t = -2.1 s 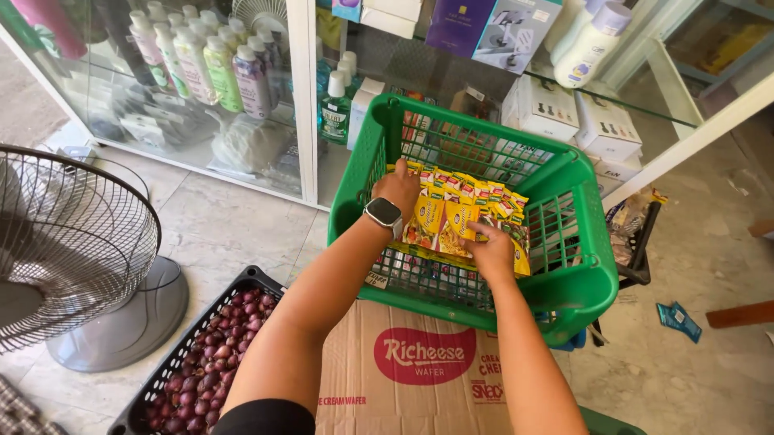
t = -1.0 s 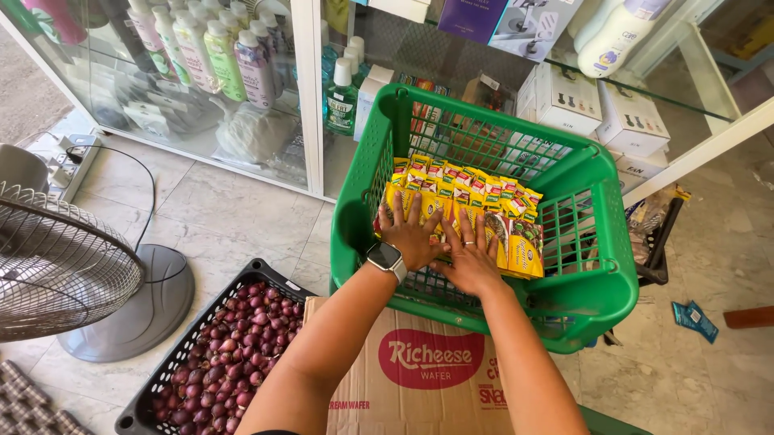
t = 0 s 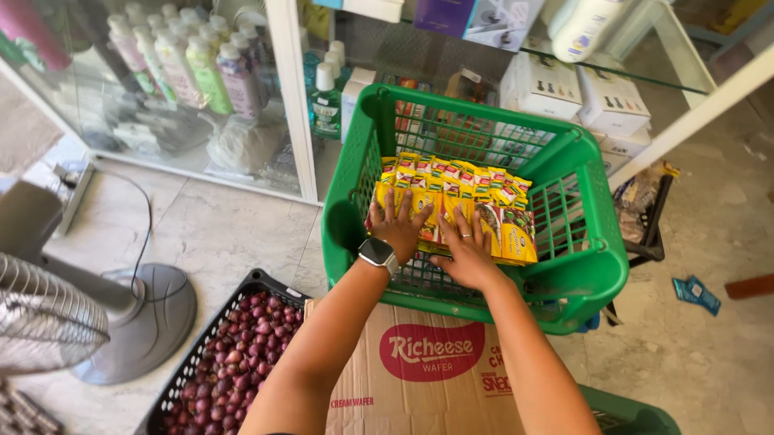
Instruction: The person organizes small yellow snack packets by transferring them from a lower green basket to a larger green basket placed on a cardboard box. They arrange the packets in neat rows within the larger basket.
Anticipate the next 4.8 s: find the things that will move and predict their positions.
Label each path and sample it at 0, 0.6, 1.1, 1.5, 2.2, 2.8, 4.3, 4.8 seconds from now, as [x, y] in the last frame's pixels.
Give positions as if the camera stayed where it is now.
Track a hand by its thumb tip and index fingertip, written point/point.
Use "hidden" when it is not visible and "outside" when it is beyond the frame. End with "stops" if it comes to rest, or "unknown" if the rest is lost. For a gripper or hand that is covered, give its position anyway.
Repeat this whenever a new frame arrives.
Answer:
yellow three-sachet sauce strip: hidden outside outside outside outside [651, 422] [490, 236] [489, 242]
left hand: [415, 230]/[430, 205] outside outside outside outside [579, 383]/[565, 349] [485, 244]/[480, 213] [485, 250]/[481, 213]
right hand: [433, 262]/[440, 216] outside outside outside outside outside [481, 245]/[487, 218] [512, 234]/[506, 217]

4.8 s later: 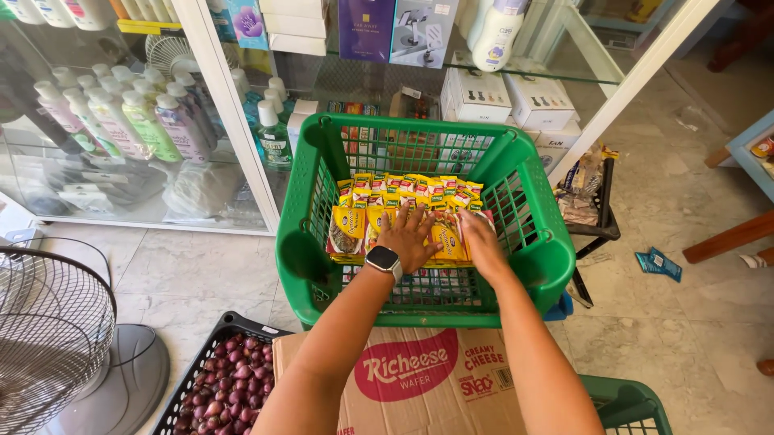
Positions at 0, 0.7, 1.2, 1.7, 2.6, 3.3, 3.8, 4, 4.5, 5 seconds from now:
yellow two-sachet sauce strip: hidden hidden outside outside [599, 393] [465, 234] [461, 233] [463, 233] [470, 231] [470, 231]
left hand: [441, 245]/[433, 211] outside [583, 432]/outside outside [605, 389]/[616, 378] [451, 233]/[440, 198] [450, 237]/[441, 217] [448, 236]/[439, 220] [452, 239]/[444, 208] [474, 231]/[469, 202]
right hand: [463, 226]/[457, 211] outside outside outside [612, 420]/[608, 393] [486, 249]/[490, 230] [453, 253]/[459, 226] [442, 263]/[459, 229] [439, 268]/[456, 227] [565, 317]/[602, 278]

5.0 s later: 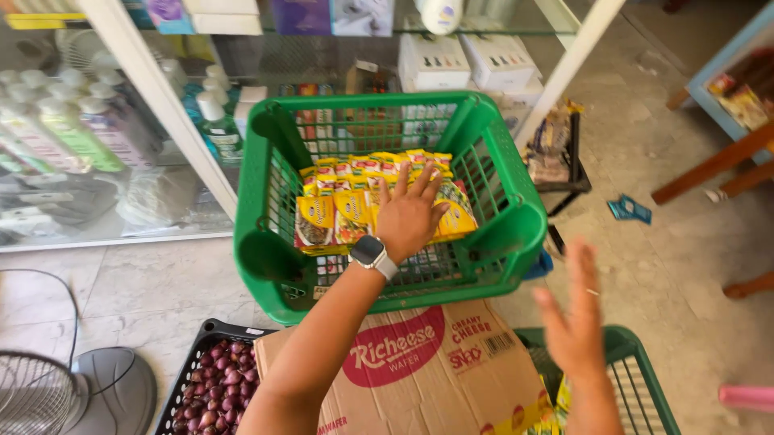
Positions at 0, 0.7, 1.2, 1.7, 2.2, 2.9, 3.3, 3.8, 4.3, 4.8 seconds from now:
yellow three-sachet sauce strip: outside outside outside outside outside outside [601, 395] [641, 380] [540, 400] [438, 208]
left hand: [442, 211]/[434, 181] [545, 389]/[545, 389] [546, 383]/[550, 382] [547, 379]/[560, 378] [546, 380]/[546, 378] [538, 376]/[536, 376] [559, 384]/[561, 380] [605, 422]/[633, 346] [498, 392]/[541, 381] [375, 217]/[386, 180]
right hand: [539, 289]/[572, 246] [549, 413]/[546, 406] [532, 385]/[530, 388] outside outside outside [617, 420]/[618, 415] [683, 406]/[692, 388] [569, 389]/[609, 374] [499, 210]/[503, 198]

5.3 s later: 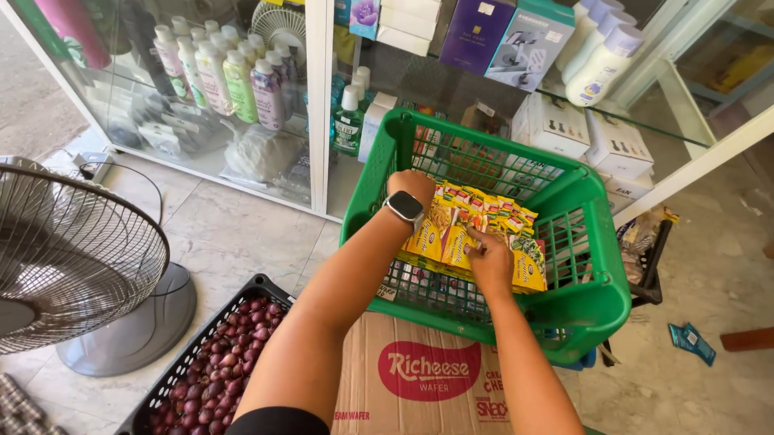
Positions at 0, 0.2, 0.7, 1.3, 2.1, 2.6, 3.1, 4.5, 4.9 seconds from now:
yellow two-sachet sauce strip: outside outside outside outside outside outside outside [591, 325] [520, 257]
left hand: [422, 190]/[422, 192] [413, 200]/[410, 198] [415, 224]/[411, 211] [454, 245]/[453, 226] [455, 249]/[460, 218] outside outside [560, 315]/[574, 289] [499, 261]/[509, 229]
right hand: [465, 249]/[470, 229] [466, 249]/[467, 223] [443, 258]/[450, 228] [456, 269]/[455, 237] [488, 289]/[487, 262] outside outside [588, 358]/[623, 348] [541, 276]/[551, 254]

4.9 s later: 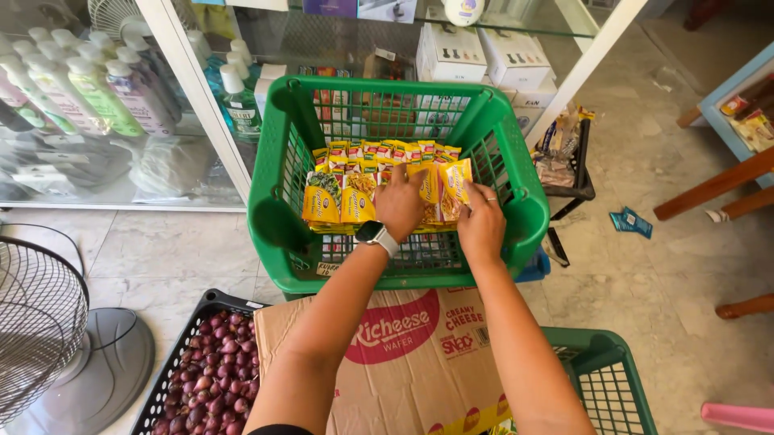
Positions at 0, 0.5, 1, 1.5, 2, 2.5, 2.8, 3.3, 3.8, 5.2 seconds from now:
yellow two-sachet sauce strip: hidden hidden hidden hidden hidden outside outside outside [574, 394] [351, 198]
left hand: [425, 202]/[425, 168] [429, 205]/[421, 185] [427, 205]/[414, 187] [441, 182]/[438, 165] [586, 423]/[590, 413] [544, 419]/[548, 407] [544, 415]/[542, 403] [545, 414]/[543, 402] [552, 404]/[564, 378] [345, 175]/[346, 153]
right hand: [464, 205]/[467, 181] [432, 217]/[442, 189] [427, 217]/[437, 184] [514, 288]/[517, 268] [568, 419]/[574, 408] outside outside outside [577, 407]/[586, 395] [379, 201]/[384, 178]

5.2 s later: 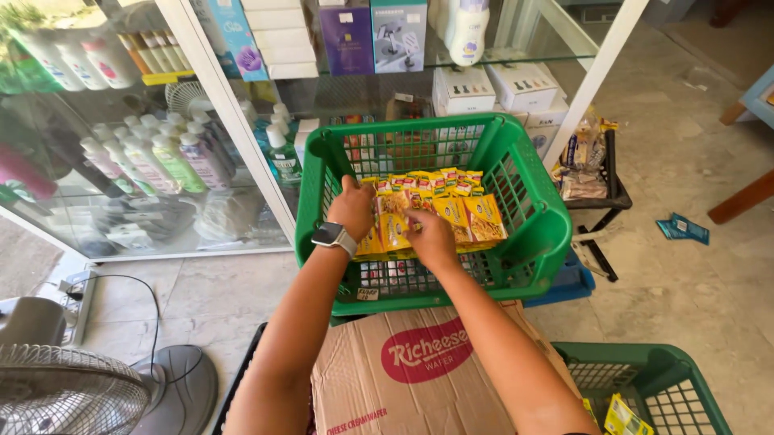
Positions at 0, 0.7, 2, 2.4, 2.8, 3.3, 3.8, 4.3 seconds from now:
single yellow sauce sachet: hidden hidden [589, 423] [576, 394] [578, 411] [607, 358] [396, 221] [351, 228]
left hand: [371, 209]/[371, 190] [391, 243]/[388, 216] [595, 401]/[606, 402] [579, 397]/[585, 397] [572, 405]/[588, 403] [585, 355]/[581, 339] [391, 213]/[391, 196] [357, 214]/[354, 208]
right hand: [404, 230]/[406, 209] [389, 262]/[393, 218] [574, 429]/[574, 423] [547, 413]/[559, 383] [544, 425]/[571, 403] [572, 371]/[643, 348] [402, 273]/[425, 217] [385, 285]/[386, 233]

